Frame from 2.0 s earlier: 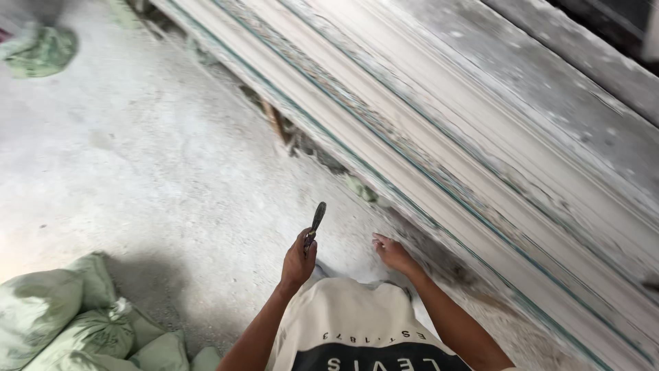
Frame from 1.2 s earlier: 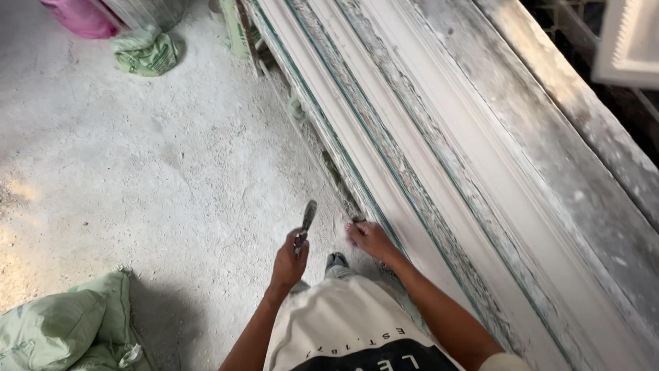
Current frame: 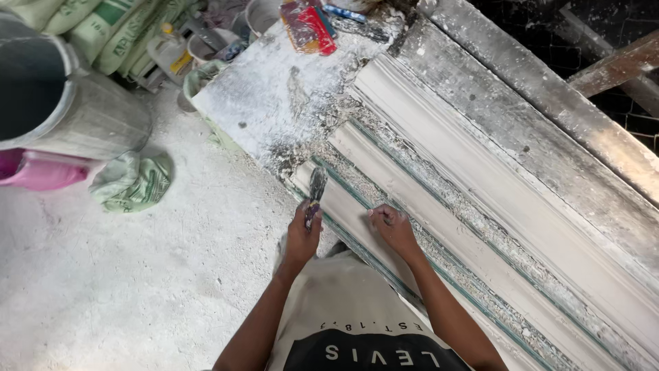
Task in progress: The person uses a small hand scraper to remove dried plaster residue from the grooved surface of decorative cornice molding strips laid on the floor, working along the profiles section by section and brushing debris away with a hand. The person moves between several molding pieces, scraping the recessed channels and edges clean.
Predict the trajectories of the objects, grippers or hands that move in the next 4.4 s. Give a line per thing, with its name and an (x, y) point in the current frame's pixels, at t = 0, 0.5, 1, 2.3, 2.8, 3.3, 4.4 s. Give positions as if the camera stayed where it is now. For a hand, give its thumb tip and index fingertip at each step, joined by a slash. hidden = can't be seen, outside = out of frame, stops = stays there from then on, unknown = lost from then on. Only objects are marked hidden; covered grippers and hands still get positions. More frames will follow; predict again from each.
small metal scraper with purple handle: (314, 196) (330, 112) (347, 109) (329, 109) (347, 103) (349, 101) (354, 95)
left hand: (319, 213)/(309, 199) (325, 124)/(326, 109) (335, 121)/(339, 113) (321, 121)/(322, 111) (334, 117)/(337, 105) (332, 111)/(339, 100) (335, 107)/(344, 96)
right hand: (370, 211)/(370, 219) (388, 153)/(398, 139) (373, 118)/(388, 102) (362, 86)/(368, 90) (368, 85)/(369, 90) (372, 88)/(372, 89) (380, 78)/(387, 79)

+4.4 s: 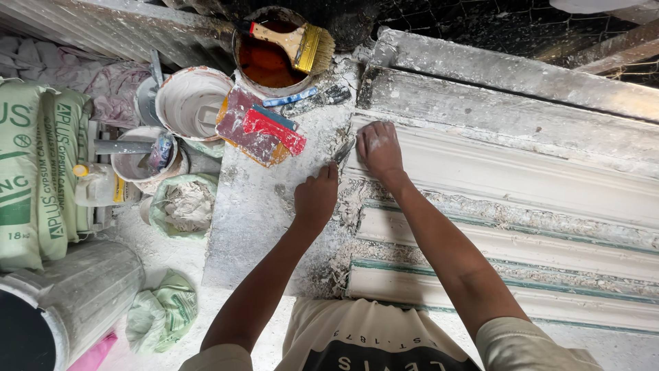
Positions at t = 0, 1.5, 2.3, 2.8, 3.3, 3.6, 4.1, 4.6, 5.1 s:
small metal scraper with purple handle: (338, 159) (345, 137) (236, 213) (255, 220) (321, 197) (401, 179) (444, 136) (391, 118) (386, 143)
left hand: (327, 183)/(328, 165) (339, 156)/(336, 150) (238, 219)/(242, 209) (264, 228)/(252, 214) (328, 212)/(322, 202) (394, 190)/(388, 176) (428, 143)/(424, 135) (380, 134)/(364, 118) (386, 157)/(378, 145)
right hand: (356, 132)/(363, 127) (361, 147)/(360, 136) (353, 202)/(351, 193) (360, 208)/(355, 200) (384, 221)/(379, 217) (402, 203)/(400, 170) (452, 143)/(443, 129) (394, 129)/(397, 117) (491, 213)/(494, 197)

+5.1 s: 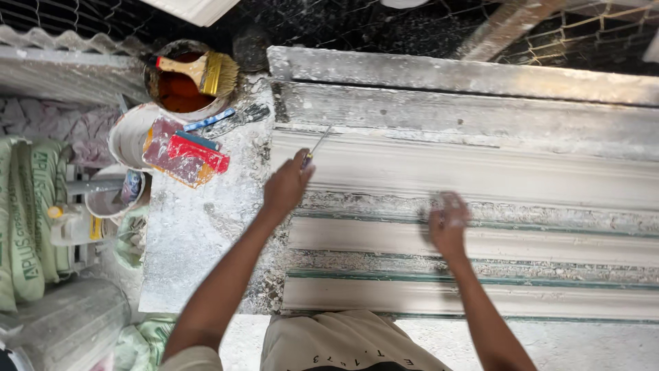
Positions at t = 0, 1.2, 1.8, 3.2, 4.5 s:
small metal scraper with purple handle: (311, 154) (349, 139) (353, 138) (408, 143) (533, 154)
left hand: (311, 167)/(305, 156) (324, 137)/(341, 133) (332, 133)/(344, 132) (397, 142)/(398, 141) (518, 155)/(529, 153)
right hand: (434, 210)/(436, 194) (469, 222)/(479, 202) (469, 222)/(479, 203) (466, 220)/(479, 202) (600, 223)/(615, 207)

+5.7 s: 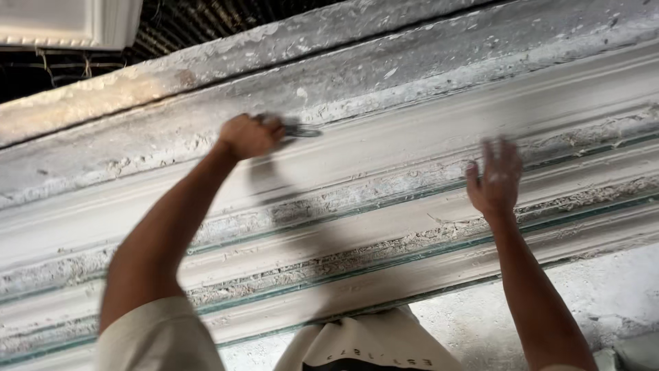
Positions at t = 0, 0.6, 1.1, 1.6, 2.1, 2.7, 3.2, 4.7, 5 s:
small metal scraper with purple handle: (286, 129) (328, 116) (448, 77) (478, 80) (481, 77) (556, 56) (584, 53) (619, 47) (577, 56)
left hand: (281, 146)/(282, 130) (315, 125)/(319, 114) (441, 82)/(442, 80) (472, 87)/(471, 80) (473, 82)/(476, 75) (547, 64)/(548, 57) (573, 66)/(573, 58) (602, 54)/(609, 46) (566, 63)/(582, 54)
right hand: (475, 161)/(488, 140) (473, 164)/(481, 143) (474, 170)/(479, 145) (596, 138)/(607, 114) (596, 140)/(607, 114) (601, 149)/(606, 122) outside outside outside

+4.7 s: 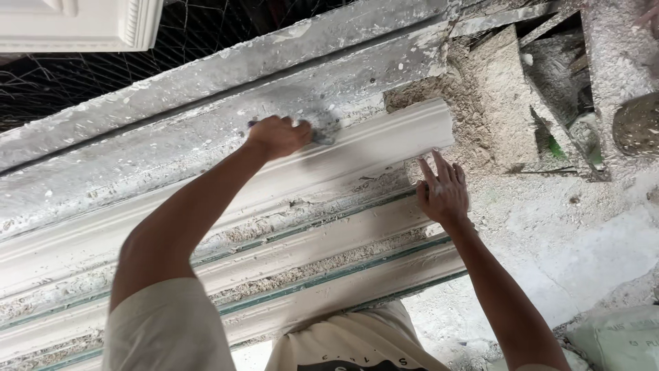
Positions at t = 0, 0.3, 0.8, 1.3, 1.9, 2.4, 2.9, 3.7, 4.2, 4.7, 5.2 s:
small metal scraper with purple handle: (306, 134) (273, 144) (301, 136) (345, 122) (408, 105) (386, 104) (416, 93) (368, 235) (410, 218) (493, 193) (471, 155)
left hand: (288, 143)/(298, 133) (261, 152)/(279, 141) (288, 147)/(298, 138) (334, 133)/(340, 125) (399, 111)/(397, 105) (380, 114)/(381, 112) (431, 103)/(415, 95) (359, 250)/(359, 240) (404, 233)/(399, 221) (432, 186)/(425, 168) (394, 171)/(378, 148)
right hand: (422, 180)/(423, 157) (423, 181)/(424, 157) (422, 181)/(424, 157) (419, 183)/(422, 159) (421, 184)/(426, 158) (422, 181)/(425, 156) (423, 180)/(427, 155) (449, 231)/(457, 217) (443, 267)/(442, 244) (496, 206)/(489, 188) (478, 160)/(469, 158)

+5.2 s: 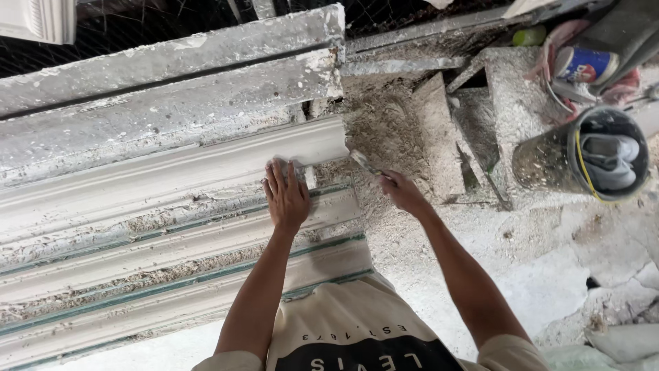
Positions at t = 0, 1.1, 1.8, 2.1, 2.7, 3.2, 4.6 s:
small metal scraper with purple handle: (375, 172) (367, 166) (364, 158) (366, 152) (361, 136) (356, 127) (301, 210)
left hand: (302, 180)/(289, 158) (303, 184)/(290, 162) (302, 185)/(290, 162) (303, 185)/(290, 163) (303, 185)/(290, 163) (304, 185)/(291, 163) (284, 231)/(296, 226)
right hand: (378, 177)/(375, 176) (375, 173)/(371, 169) (372, 168)/(369, 161) (369, 159)/(368, 155) (365, 142)/(367, 142) (361, 127)/(362, 126) (314, 206)/(310, 212)

